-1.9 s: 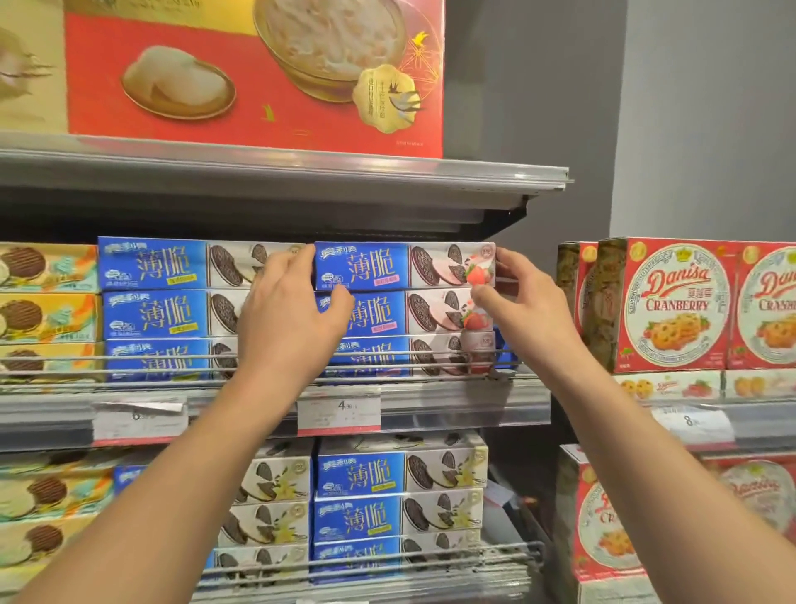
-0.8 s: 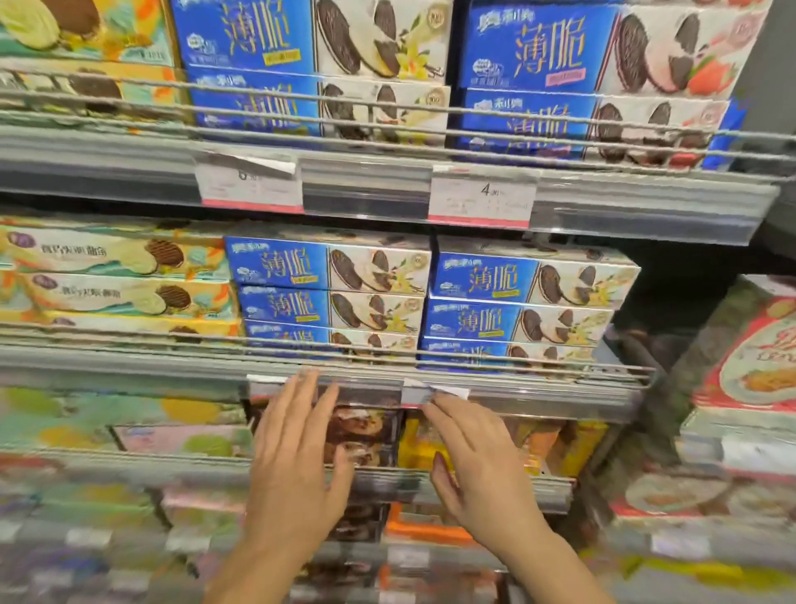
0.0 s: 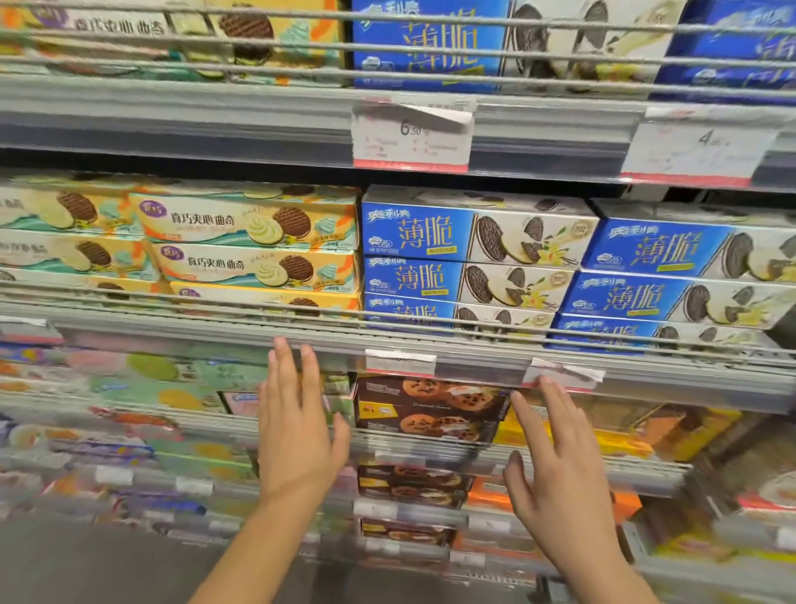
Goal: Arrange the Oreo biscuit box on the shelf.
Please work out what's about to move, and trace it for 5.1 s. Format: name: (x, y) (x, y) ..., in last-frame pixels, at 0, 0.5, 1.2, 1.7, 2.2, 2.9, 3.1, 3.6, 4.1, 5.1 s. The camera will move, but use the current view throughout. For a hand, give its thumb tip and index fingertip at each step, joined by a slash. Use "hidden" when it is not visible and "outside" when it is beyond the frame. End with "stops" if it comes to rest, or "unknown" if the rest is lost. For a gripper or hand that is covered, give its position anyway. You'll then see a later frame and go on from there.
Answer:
green Oreo cake box: (246, 376) (246, 376) (246, 376) (246, 376) (246, 376) (264, 377) (262, 386) (213, 455) (86, 443) (118, 497)
pink Oreo cake box: (131, 365) (131, 365) (131, 365) (131, 365) (131, 365) (131, 365) (131, 365) (131, 365) (131, 365) (65, 434)
left hand: (336, 417)/(300, 350) (342, 423)/(302, 348) (165, 413)/(147, 350) (141, 400)/(136, 353) (187, 404)/(183, 366) (191, 404)/(178, 364) (185, 413)/(180, 378) (125, 448)/(133, 431) (66, 374)/(59, 346) (24, 442)/(10, 403)
right hand: (517, 458)/(517, 397) (400, 460)/(409, 378) (378, 427)/(404, 366) (288, 435)/(310, 393) (294, 427)/(297, 389) (311, 425)/(344, 380) (308, 426)/(326, 402) (243, 470)/(266, 421) (122, 443)/(140, 398) (159, 486)/(192, 447)

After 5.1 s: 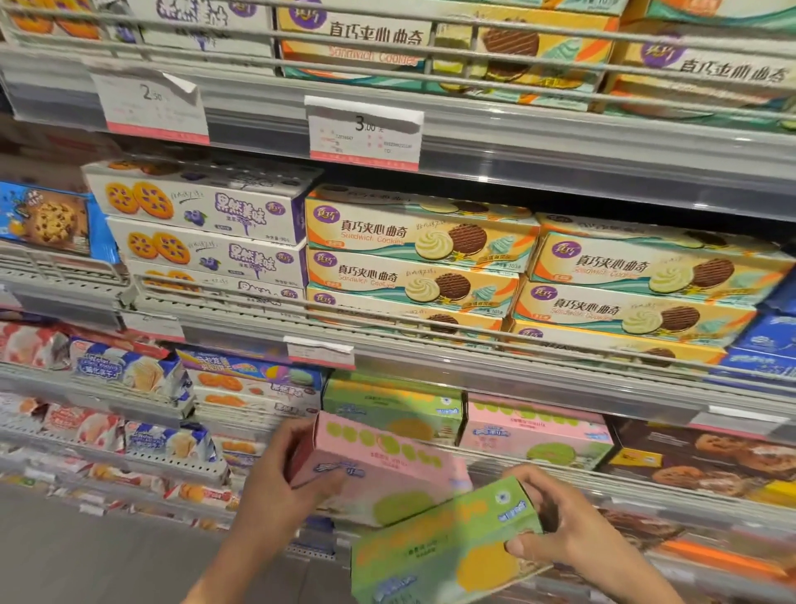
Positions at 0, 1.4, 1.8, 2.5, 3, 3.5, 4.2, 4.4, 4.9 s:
green Oreo cake box: (448, 548) (539, 441) (514, 424) (407, 393) (385, 392) stops
pink Oreo cake box: (379, 473) (479, 530) (467, 509) (389, 470) (378, 468) (425, 515) (621, 491) (600, 479) (574, 448)
left hand: (356, 483)/(329, 436) (468, 522)/(464, 467) (462, 506)/(450, 456) (388, 471)/(372, 431) (374, 468)/(361, 429) (398, 489)/(376, 458) (494, 470)/(495, 411) (486, 467)/(500, 406) (500, 459)/(496, 407)
right hand: (502, 541)/(497, 494) (578, 487)/(611, 429) (554, 453)/(590, 435) (472, 437)/(482, 401) (468, 452)/(469, 408) (474, 568)/(480, 519) (673, 574)/(698, 534) (644, 554)/(679, 518) (625, 501)/(661, 492)

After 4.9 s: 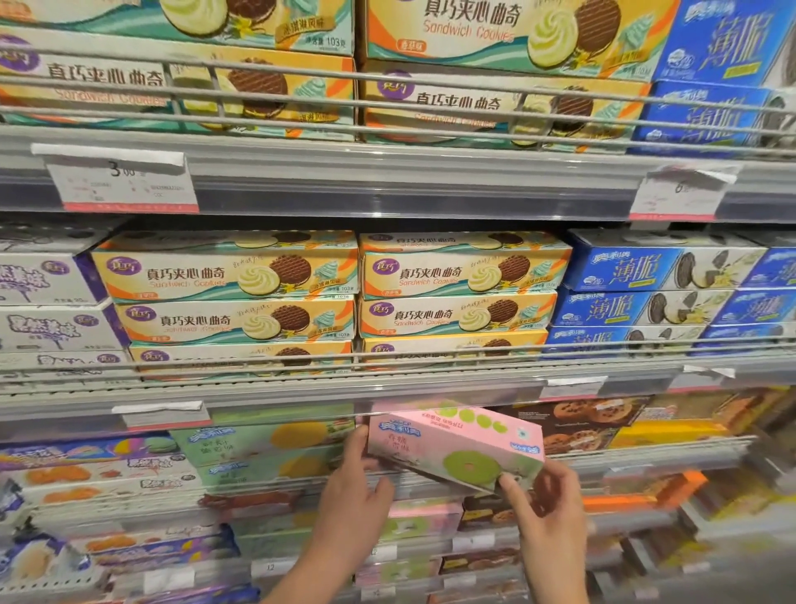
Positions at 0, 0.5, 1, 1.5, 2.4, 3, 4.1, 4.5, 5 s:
pink Oreo cake box: (455, 446) (445, 434) (433, 426) stops
left hand: (386, 477)/(377, 425) (380, 470)/(365, 419) (378, 476)/(355, 421) (380, 471)/(359, 418) (366, 487)/(370, 445) (176, 503)/(169, 438) (55, 504)/(30, 424) outside (27, 474)/outside
right hand: (501, 484)/(527, 467) (496, 477)/(520, 438) (483, 482)/(508, 435) (482, 468)/(491, 431) (467, 478)/(457, 444) (260, 492)/(240, 434) (232, 471)/(219, 413) (214, 469)/(218, 418) (183, 474)/(194, 447)

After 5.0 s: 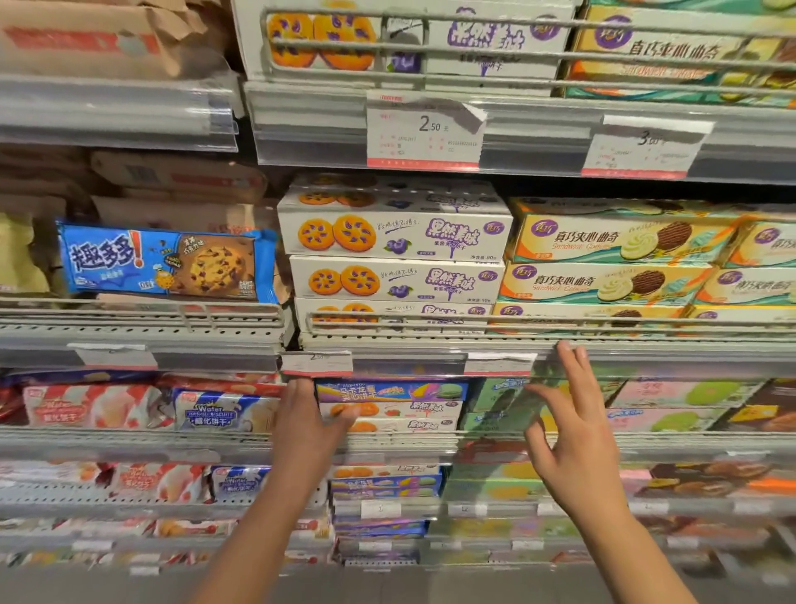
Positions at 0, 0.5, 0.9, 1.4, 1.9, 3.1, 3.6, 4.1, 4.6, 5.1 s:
blue and purple macaron biscuit box: (392, 391) (392, 394) (387, 406) (409, 491) (456, 512) (442, 524) (442, 540) (486, 538) (496, 547) (491, 535)
white strawberry biscuit box: (383, 471) (383, 471) (383, 471) (383, 471) (383, 471) (338, 514) (316, 451) (390, 397) (393, 391) (396, 392)
left hand: (358, 406)/(325, 404) (352, 396)/(324, 385) (335, 415)/(320, 391) (340, 503)/(335, 468) (340, 492)/(325, 454) (301, 553)/(282, 523) (265, 488)/(243, 447) (343, 401)/(327, 381) (338, 383)/(330, 403) (349, 388)/(341, 406)
right hand: (536, 415)/(523, 394) (536, 418)/(524, 405) (540, 421)/(527, 403) (459, 503)/(468, 454) (477, 529)/(482, 468) (461, 540)/(456, 477) (446, 549)/(439, 494) (490, 544)/(489, 489) (502, 557)/(500, 494) (504, 547)/(505, 485)

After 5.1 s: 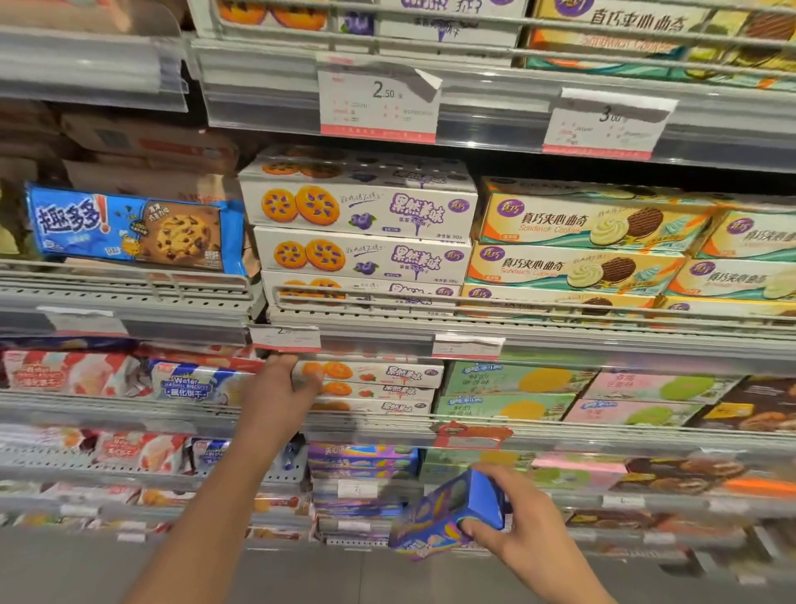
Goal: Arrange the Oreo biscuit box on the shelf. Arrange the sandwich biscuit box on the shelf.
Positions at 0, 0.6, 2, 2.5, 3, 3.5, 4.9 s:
blue and purple macaron biscuit box: (448, 514) (418, 503) (348, 449) (349, 453) (350, 452) (358, 450) hidden
white strawberry biscuit box: (368, 372) (342, 362) stops
left hand: (319, 366)/(311, 384) (344, 506)/(349, 501) (297, 471)/(298, 440) (307, 452)/(299, 434) (307, 462)/(300, 436) (332, 493)/(339, 463) (407, 421)/(406, 355)
right hand: (460, 527)/(467, 468) (460, 510)/(476, 474) (393, 475)/(400, 455) (389, 470)/(401, 456) (399, 475)/(409, 451) (471, 475)/(468, 427) (543, 217)/(581, 108)

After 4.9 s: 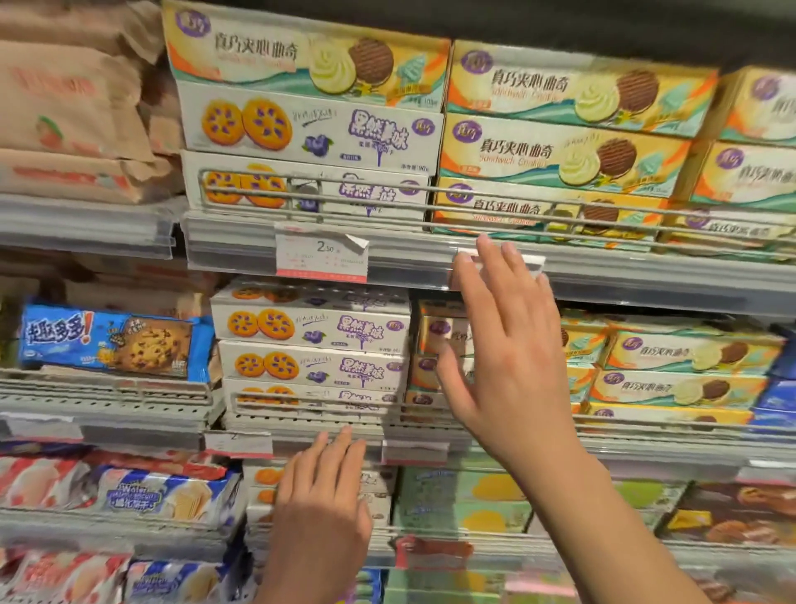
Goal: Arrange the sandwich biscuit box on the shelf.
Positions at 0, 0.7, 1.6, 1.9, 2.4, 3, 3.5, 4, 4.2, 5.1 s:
yellow sandwich cookie box: (580, 90) (580, 90) (563, 87) (573, 82) (589, 44) (575, 252) (492, 384) (514, 374) (522, 341) (648, 96)
left hand: (354, 534)/(357, 460) (390, 330)/(381, 254) (393, 307)/(382, 242) (393, 303)/(378, 241) (393, 305)/(378, 241) (343, 343)/(358, 310) (321, 367)/(314, 313) (322, 365)/(318, 314) (328, 336)/(338, 319) (362, 89)/(333, 19)
right hand: (451, 342)/(469, 264) (449, 338)/(461, 266) (547, 131)/(579, 52) (562, 139)/(598, 57) (620, 84)/(653, 26) (616, 294)/(668, 228) (526, 424)/(547, 365) (541, 423)/(559, 361) (552, 387)/(574, 328) (690, 155)/(732, 68)

